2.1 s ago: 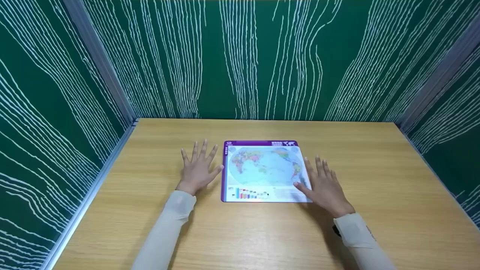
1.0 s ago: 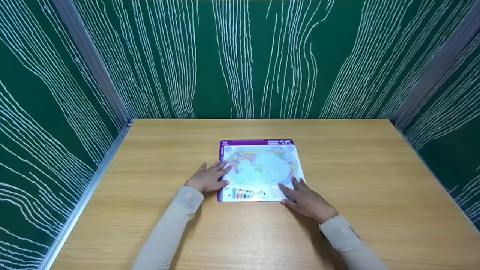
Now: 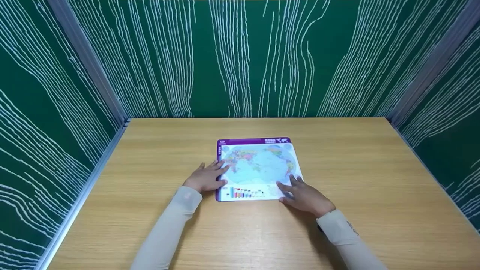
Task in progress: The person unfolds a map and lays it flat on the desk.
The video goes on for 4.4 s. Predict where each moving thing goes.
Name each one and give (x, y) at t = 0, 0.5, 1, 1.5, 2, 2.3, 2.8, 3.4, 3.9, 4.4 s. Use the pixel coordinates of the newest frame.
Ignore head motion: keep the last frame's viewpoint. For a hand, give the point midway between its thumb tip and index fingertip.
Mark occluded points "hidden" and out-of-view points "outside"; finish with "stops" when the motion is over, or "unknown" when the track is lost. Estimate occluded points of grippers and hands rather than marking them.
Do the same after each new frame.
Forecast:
right hand: (289, 189) (290, 188) (292, 185) (293, 182) (295, 178) (295, 178) (293, 177) (278, 191) stops

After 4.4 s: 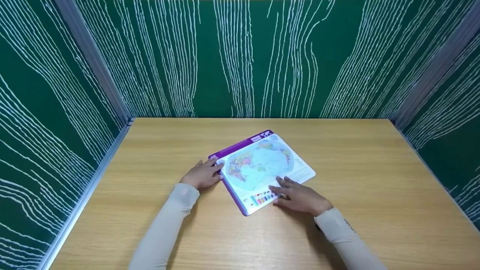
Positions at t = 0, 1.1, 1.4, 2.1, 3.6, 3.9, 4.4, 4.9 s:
left hand: (233, 168) (235, 180) unknown

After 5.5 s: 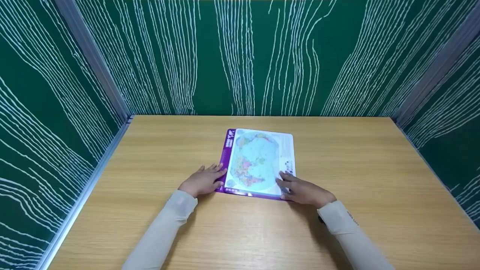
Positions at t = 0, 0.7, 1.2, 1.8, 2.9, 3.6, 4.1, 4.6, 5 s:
right hand: (288, 186) (289, 183) (289, 182) (289, 182) (278, 173) (250, 173) (242, 175) unknown

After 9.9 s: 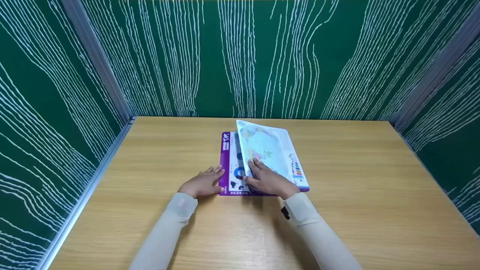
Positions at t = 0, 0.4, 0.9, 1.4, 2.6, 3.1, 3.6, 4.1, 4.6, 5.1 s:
right hand: (254, 167) (259, 165) (265, 163) (271, 163) unknown

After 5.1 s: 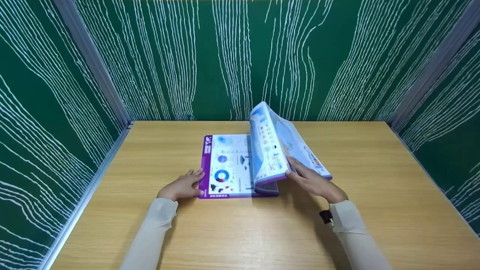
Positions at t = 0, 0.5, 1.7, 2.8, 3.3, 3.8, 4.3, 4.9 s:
purple-edged folding world map: (264, 155) (265, 155) (269, 153) (274, 157) (275, 160) stops
left hand: (215, 180) (209, 180) (197, 180) (190, 181) (186, 179) stops

